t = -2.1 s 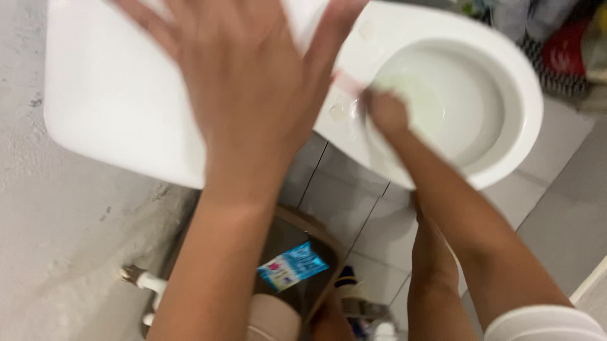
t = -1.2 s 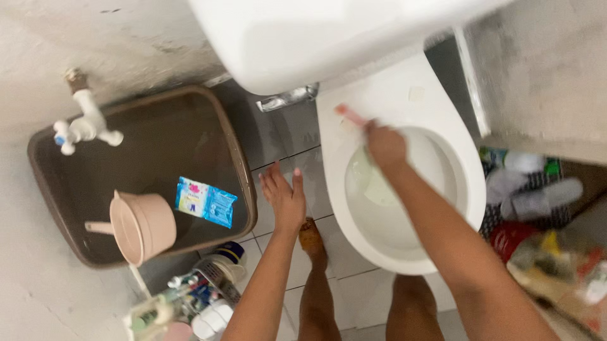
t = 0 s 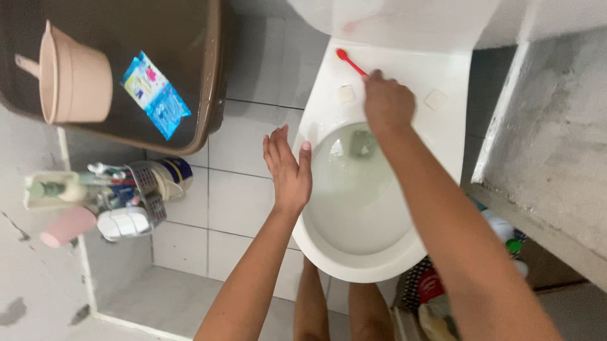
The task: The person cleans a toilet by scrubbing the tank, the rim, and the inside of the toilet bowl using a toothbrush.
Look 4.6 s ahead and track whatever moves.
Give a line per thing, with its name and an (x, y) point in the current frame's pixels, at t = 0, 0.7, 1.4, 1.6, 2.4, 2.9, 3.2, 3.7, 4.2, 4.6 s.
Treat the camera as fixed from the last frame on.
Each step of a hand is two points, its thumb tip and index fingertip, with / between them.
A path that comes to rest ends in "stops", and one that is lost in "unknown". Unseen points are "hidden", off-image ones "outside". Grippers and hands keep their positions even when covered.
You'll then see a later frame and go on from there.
red toothbrush: (355, 65) (362, 82) (330, 92) (324, 97) (350, 103) (341, 101) (372, 105) (366, 107) (379, 103) (396, 78)
left hand: (308, 146)/(286, 130) (336, 128)/(302, 96) (329, 135)/(302, 103) (330, 134)/(304, 102) (328, 139)/(302, 108) (344, 134)/(319, 102) (342, 141)/(318, 107) (347, 137)/(321, 104) stops
right hand: (369, 79)/(380, 88) (374, 100)/(377, 105) (353, 95)/(356, 96) (350, 103)/(351, 102) (380, 108)/(384, 106) (364, 113)/(368, 118) (403, 113)/(406, 115) (396, 116)/(399, 118) (408, 111)/(412, 111) (406, 109)/(409, 112)

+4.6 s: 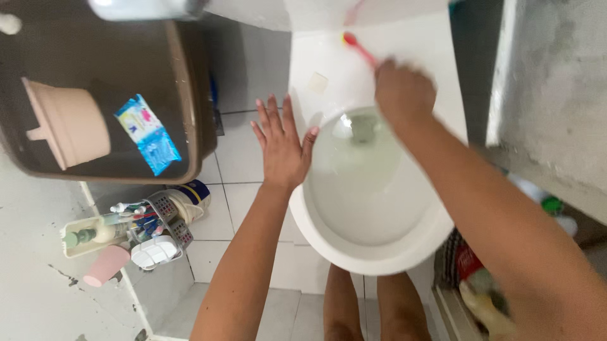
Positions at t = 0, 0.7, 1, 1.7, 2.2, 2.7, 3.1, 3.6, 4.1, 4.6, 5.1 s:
red toothbrush: (364, 53) (312, 58) (367, 27) (367, 69) (328, 79) (370, 76) (316, 125) (324, 87) (303, 131) (317, 60) (311, 149)
left hand: (317, 127)/(285, 97) (316, 130)/(285, 100) (323, 131)/(294, 97) (307, 130)/(278, 106) (284, 130)/(258, 106) (268, 139)/(243, 116) (268, 136)/(244, 114) (258, 138)/(236, 120) (257, 139)/(233, 118) (261, 141)/(239, 125) (254, 142)/(231, 126)
right hand: (381, 84)/(388, 86) (333, 65)/(343, 68) (390, 43)/(400, 39) (380, 91)/(392, 83) (356, 90)/(363, 88) (381, 99)/(392, 101) (334, 140)/(343, 140) (337, 113)/(347, 115) (325, 121)/(331, 102) (339, 92)/(344, 92) (325, 159)/(343, 161)

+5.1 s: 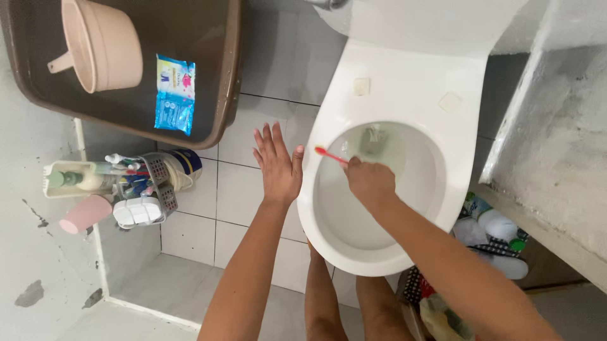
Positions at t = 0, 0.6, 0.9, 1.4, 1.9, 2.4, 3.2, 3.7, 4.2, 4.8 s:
red toothbrush: (335, 157) (330, 161) (345, 114) (340, 131) (370, 110) (330, 157) (340, 140) (333, 139) (335, 128) (343, 128)
left hand: (303, 144)/(276, 121) (293, 147)/(267, 126) (294, 148)/(269, 126) (307, 152)/(281, 130) (313, 156)/(289, 135) (309, 154)/(282, 134) (301, 152)/(278, 134) (312, 154)/(290, 133) (320, 156)/(297, 131) (313, 154)/(293, 129)
right hand: (348, 169)/(362, 175) (350, 155)/(364, 152) (360, 125)/(371, 133) (358, 144)/(363, 146) (380, 129)/(389, 138) (353, 162)/(359, 165) (348, 151)/(355, 159) (346, 155)/(352, 161) (342, 146)/(346, 157) (357, 141)/(362, 149)

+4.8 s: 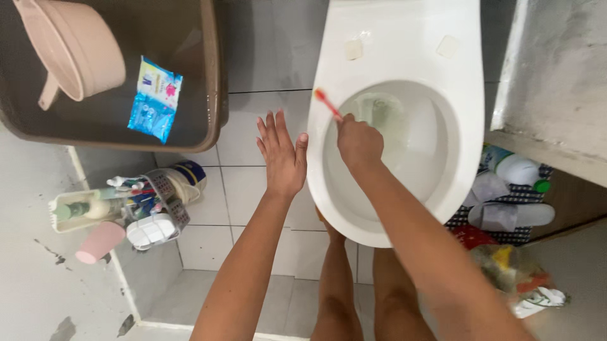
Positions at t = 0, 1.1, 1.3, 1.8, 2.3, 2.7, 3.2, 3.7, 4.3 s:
red toothbrush: (330, 106) (314, 181) (315, 149) (317, 187) (316, 196) (314, 194) (315, 153) (350, 105) (439, 105)
left hand: (305, 132)/(280, 111) (250, 221)/(232, 211) (250, 230)/(232, 221) (257, 231)/(239, 219) (260, 229)/(243, 217) (270, 216)/(250, 204) (279, 198)/(258, 187) (302, 175)/(277, 161) (357, 154)/(327, 138)
right hand: (347, 116)/(353, 125) (332, 179)/(345, 176) (330, 163)/(344, 160) (335, 190)/(351, 187) (333, 194)/(342, 187) (331, 193)/(342, 187) (333, 159)/(344, 160) (366, 119)/(376, 130) (448, 118)/(451, 133)

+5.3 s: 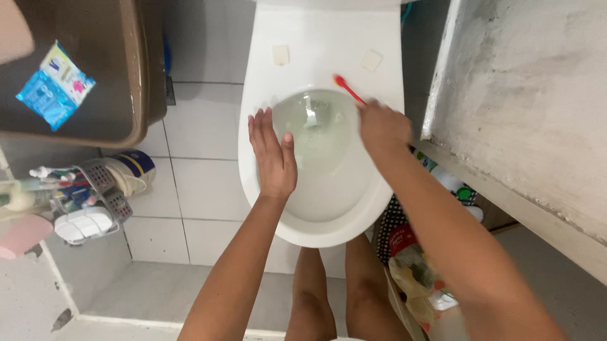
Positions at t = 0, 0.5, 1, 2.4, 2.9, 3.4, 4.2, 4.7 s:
red toothbrush: (352, 93) (363, 94) (398, 126) (390, 117) (373, 95) (371, 89) (364, 30) (401, 22)
left hand: (289, 133)/(269, 110) (294, 131)/(273, 108) (311, 126)/(291, 104) (332, 124)/(310, 101) (335, 125)/(311, 100) (351, 130)/(324, 95) (350, 129)/(322, 98) (343, 123)/(317, 97)
right hand: (362, 108)/(375, 120) (383, 114)/(390, 122) (409, 134)/(410, 143) (402, 128)/(411, 135) (386, 110)/(393, 124) (383, 102)/(391, 115) (380, 44)/(387, 52) (414, 33)/(425, 49)

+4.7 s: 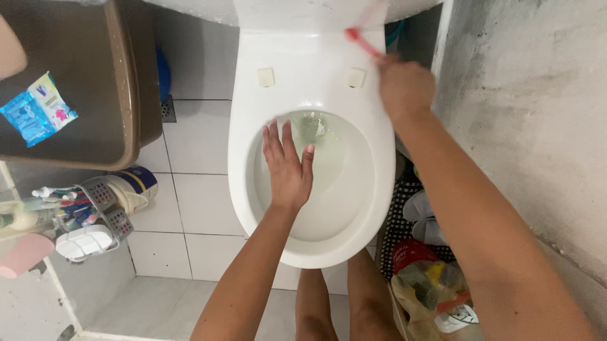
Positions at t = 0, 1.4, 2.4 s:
red toothbrush: (367, 46) (379, 45) (346, 97)
right hand: (379, 56)/(395, 69) (388, 48)/(395, 73) (363, 103)/(374, 115)

